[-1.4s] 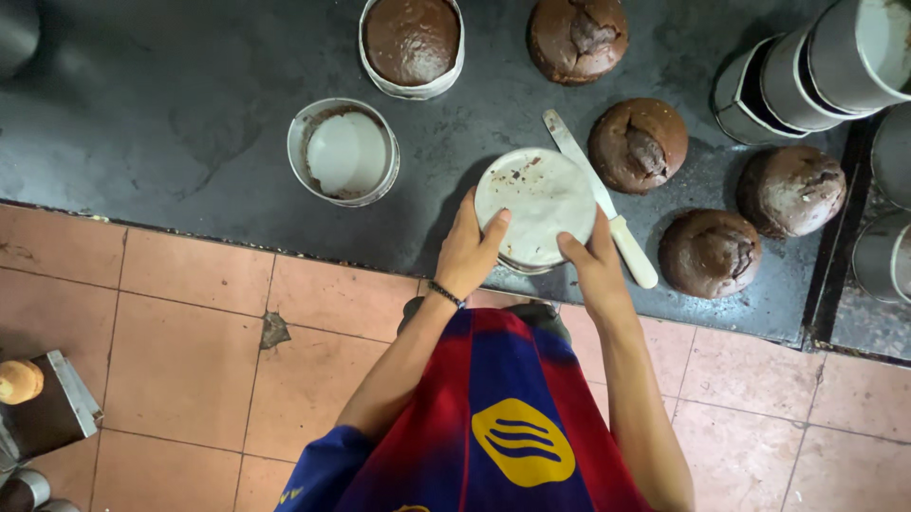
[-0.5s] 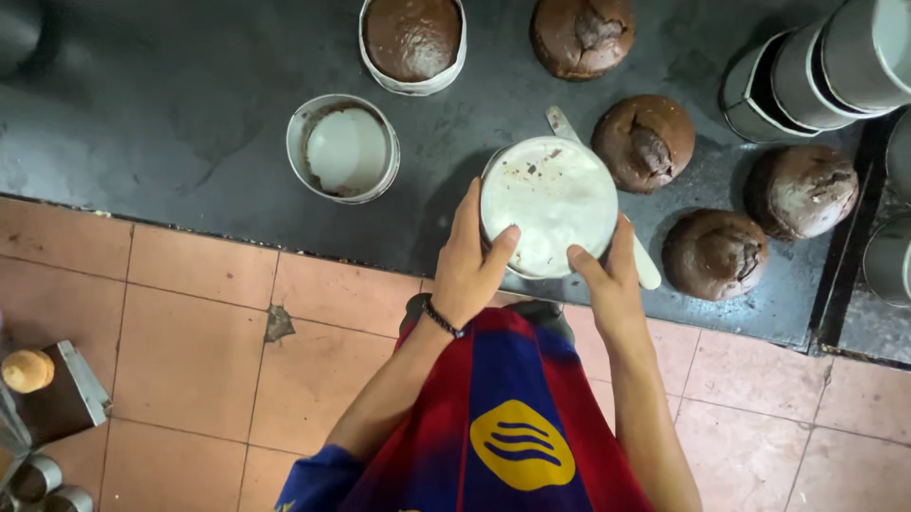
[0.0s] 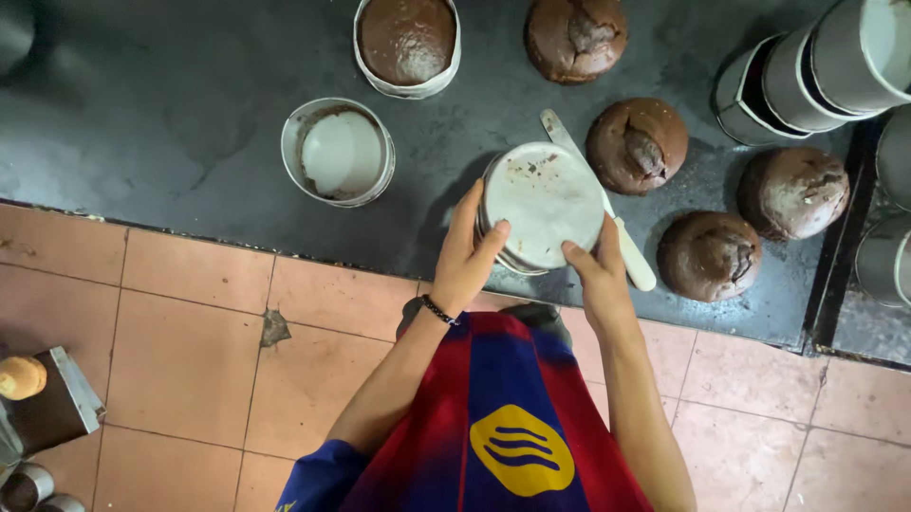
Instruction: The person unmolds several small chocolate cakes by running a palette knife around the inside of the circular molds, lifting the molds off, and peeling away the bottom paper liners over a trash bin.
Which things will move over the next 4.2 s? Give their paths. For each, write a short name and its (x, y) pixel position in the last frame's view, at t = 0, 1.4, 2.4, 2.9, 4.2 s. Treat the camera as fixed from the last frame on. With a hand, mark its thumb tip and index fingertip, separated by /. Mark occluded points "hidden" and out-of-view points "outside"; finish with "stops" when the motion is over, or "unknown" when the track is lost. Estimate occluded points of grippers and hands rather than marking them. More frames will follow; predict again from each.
dented round metal cake mold: (542, 206) (570, 206) (464, 203) stops
cracked chocolate cake: hidden (515, 216) (467, 254) (545, 319) outside
brown paper liner: hidden hidden (468, 251) (548, 324) outside
left hand: (506, 231)/(483, 183) (475, 215)/(475, 183) (392, 256)/(451, 231) (498, 281)/(537, 292) outside
right hand: (569, 256)/(598, 209) (560, 253)/(610, 210) (550, 218)/(558, 191) (606, 346)/(618, 338) outside

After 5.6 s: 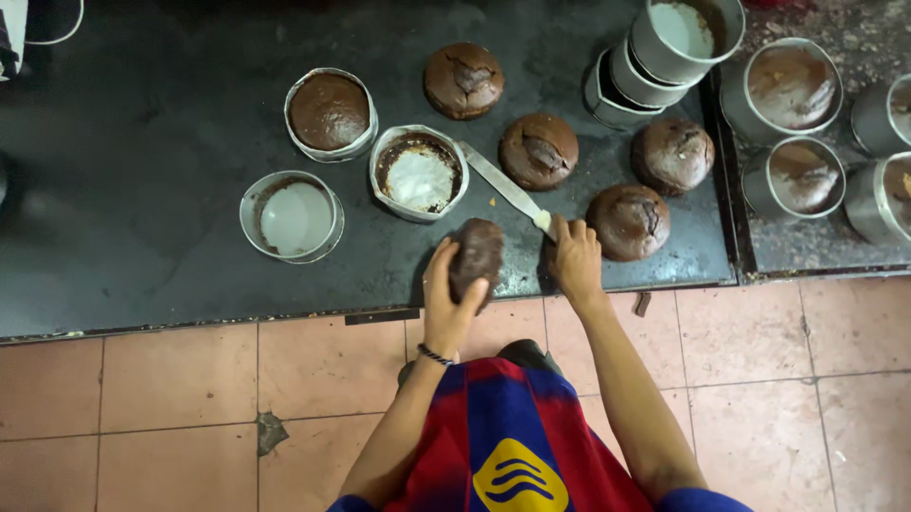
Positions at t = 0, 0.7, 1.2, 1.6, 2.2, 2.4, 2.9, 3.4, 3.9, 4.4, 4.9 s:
dented round metal cake mold: (419, 174) (419, 174) (466, 152) (382, 146) (153, 138) (134, 124) (108, 124) stops
round metal cake mold: (292, 216) (292, 216) (292, 216) (292, 216) (201, 177) (179, 168) (175, 153) stops
dented round metal cake mold: (330, 115) (330, 115) (330, 115) (330, 115) (330, 115) (330, 115) (330, 115) (386, 72) (390, 135) (385, 144) (386, 143)
cracked chocolate cake: (475, 263) (527, 187) (512, 129) stops
smooth chocolate cake: (329, 111) (329, 111) (329, 111) (329, 111) (329, 111) (329, 111) (329, 111) (386, 69) (396, 129) (397, 140) (400, 143)
white-handled palette knife: (521, 201) (611, 179) (604, 169) (558, 165) (325, 130) (361, 138) (486, 172) (509, 217) (503, 235) (488, 259) (476, 261)
left hand: (479, 282)/(452, 244) (551, 231)/(549, 187) (482, 219)/(462, 188) (405, 223)/(382, 204) (228, 205)/(192, 194) (211, 186)/(175, 172) (343, 104)/(317, 80) (364, 26)/(349, 38) (389, 117)/(372, 98) (392, 138)/(373, 107) (399, 152)/(379, 123)
right hand: (553, 246)/(555, 219) (611, 241)/(612, 233) (590, 226)/(590, 212) (502, 221)/(503, 209) (278, 178)/(279, 170) (316, 184)/(316, 174) (454, 195)/(451, 188) (491, 224)/(486, 210) (493, 226)/(490, 196) (484, 247)/(481, 230) (463, 244)/(447, 199)

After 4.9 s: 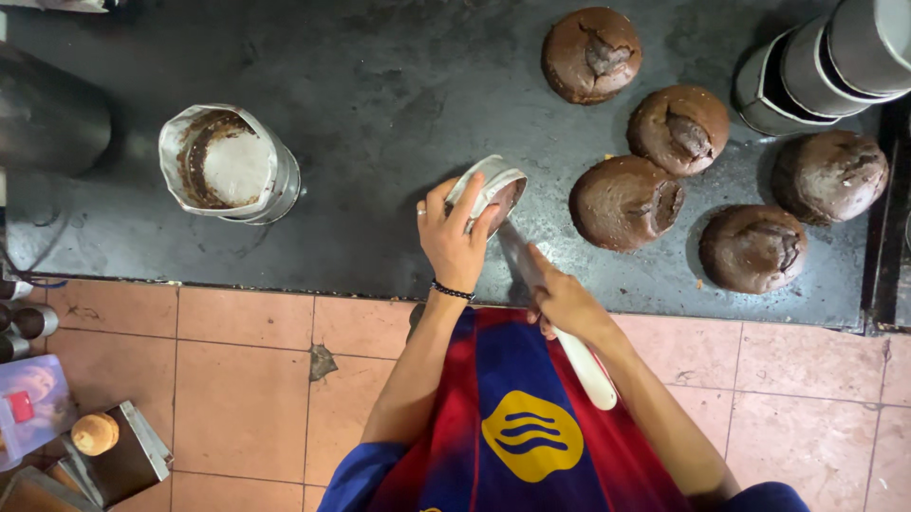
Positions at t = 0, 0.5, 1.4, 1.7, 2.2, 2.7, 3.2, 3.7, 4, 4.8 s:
dented round metal cake mold: (484, 196) (489, 198) (493, 197) (481, 187) (476, 194) (481, 196) (485, 192) (473, 182) (469, 192) (446, 213)
smooth chocolate cake: (501, 202) (502, 210) (507, 211) (494, 200) (489, 204) (491, 206) (501, 203) (485, 193) (482, 202) hidden
white-handled palette knife: (545, 292) (537, 298) (535, 292) (529, 294) (524, 292) (519, 295) (520, 292) (516, 285) (509, 287) (537, 216)
left hand: (497, 207)/(481, 177) (490, 215)/(475, 191) (498, 213)/(469, 181) (480, 199)/(451, 174) (469, 211)/(431, 177) (467, 208)/(445, 183) (490, 210)/(460, 175) (456, 205)/(432, 174) (469, 203)/(438, 172) (455, 254)/(451, 227)
right hand: (544, 297)/(532, 242) (518, 295)/(501, 258) (511, 284)/(504, 246) (501, 291)/(493, 248) (499, 294)/(494, 251) (494, 286)/(478, 257) (501, 291)/(498, 244) (494, 276)/(481, 248) (501, 294)/(492, 247) (547, 231)/(544, 194)

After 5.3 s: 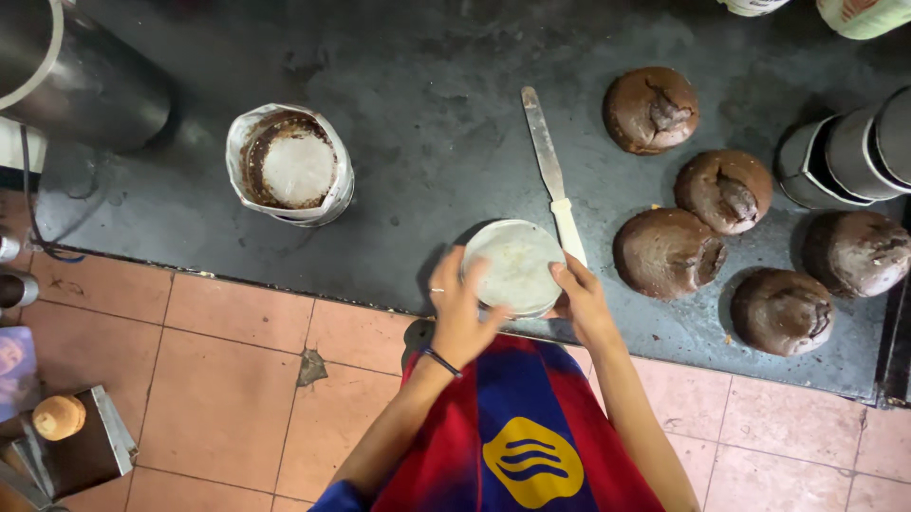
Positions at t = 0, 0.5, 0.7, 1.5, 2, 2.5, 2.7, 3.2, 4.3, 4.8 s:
dented round metal cake mold: (514, 267) (526, 297) (529, 303) (524, 297) (530, 262) (517, 277) (537, 270) (531, 253) (412, 142) (412, 142)
smooth chocolate cake: hidden hidden hidden hidden hidden hidden hidden (578, 273) (557, 292) (652, 450)
brown paper liner: hidden hidden hidden hidden hidden hidden hidden (580, 273) (559, 290) (673, 468)
left hand: (500, 303)/(484, 262) (485, 290)/(468, 253) (487, 292)/(472, 258) (478, 289)/(461, 250) (470, 256)/(461, 224) (483, 263)/(474, 232) (493, 267)/(485, 231) (508, 253)/(514, 240) (498, 254)/(556, 266) (616, 401)/(648, 424)
right hand: (554, 267)/(546, 255) (571, 306)/(577, 277) (575, 325)/(578, 296) (568, 326)/(584, 288) (587, 302)/(602, 257) (556, 290)/(568, 263) (577, 296)/(598, 262) (631, 289)/(640, 250) (582, 336)/(604, 318) (634, 507)/outside

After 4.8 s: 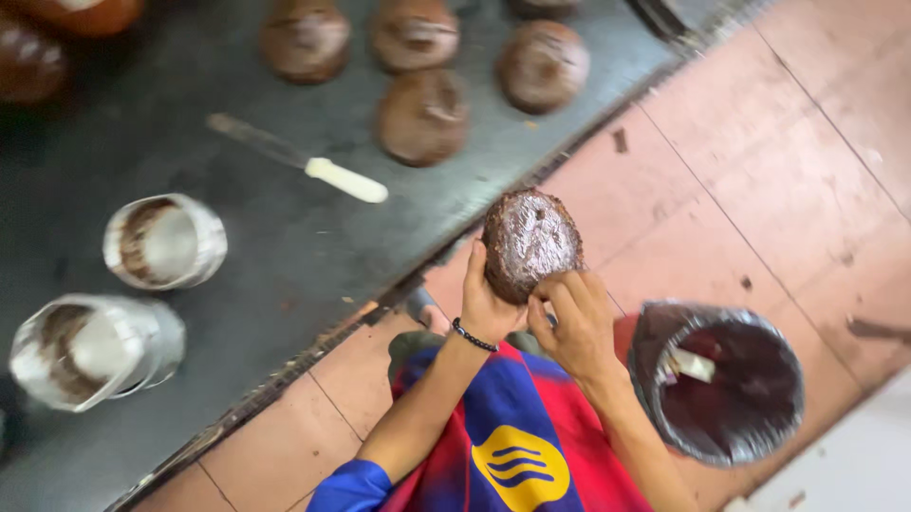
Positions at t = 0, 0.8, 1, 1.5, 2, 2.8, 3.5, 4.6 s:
smooth chocolate cake: (532, 245) (867, 408) (860, 392) (746, 311) (468, 271) (283, 286) (249, 398) (230, 331)
white-handled palette knife: (299, 159) (299, 159) (299, 159) (299, 159) (299, 159) (419, 159) (329, 212) (384, 166)
brown paper liner: (538, 242) outside outside hidden hidden hidden hidden hidden
left hand: (475, 243)/(518, 231) (820, 358)/(841, 380) (817, 348)/(838, 370) (683, 277)/(717, 282) (412, 288)/(445, 257) (273, 339)/(289, 284) (273, 459)/(255, 403) (258, 379)/(255, 315)
right hand: (533, 298)/(539, 293) outside outside (881, 355)/(867, 356) (553, 239)/(545, 232) (471, 194)/(456, 162) (381, 218)/(371, 200) (430, 183)/(415, 155)

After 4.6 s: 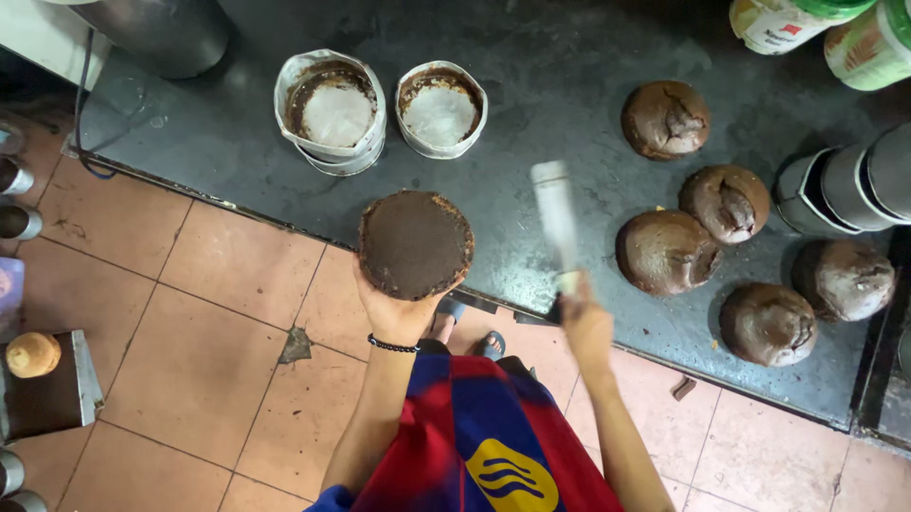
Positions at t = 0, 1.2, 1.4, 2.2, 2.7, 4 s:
smooth chocolate cake: (414, 245) (445, 164) (418, 172) stops
white-handled palette knife: (564, 253) (570, 242) (546, 253) (529, 279) (576, 346) (661, 378)
left hand: (353, 257)/(399, 223) (468, 198)/(460, 156) (388, 157)/(376, 126) (454, 190)/(459, 188) (504, 301)/(512, 301) (623, 335)/(635, 333)
right hand: (567, 295)/(583, 271) (528, 285)/(544, 267) (504, 291)/(514, 279) (486, 308)/(500, 294) (529, 362)/(548, 354) (634, 393)/(651, 387)

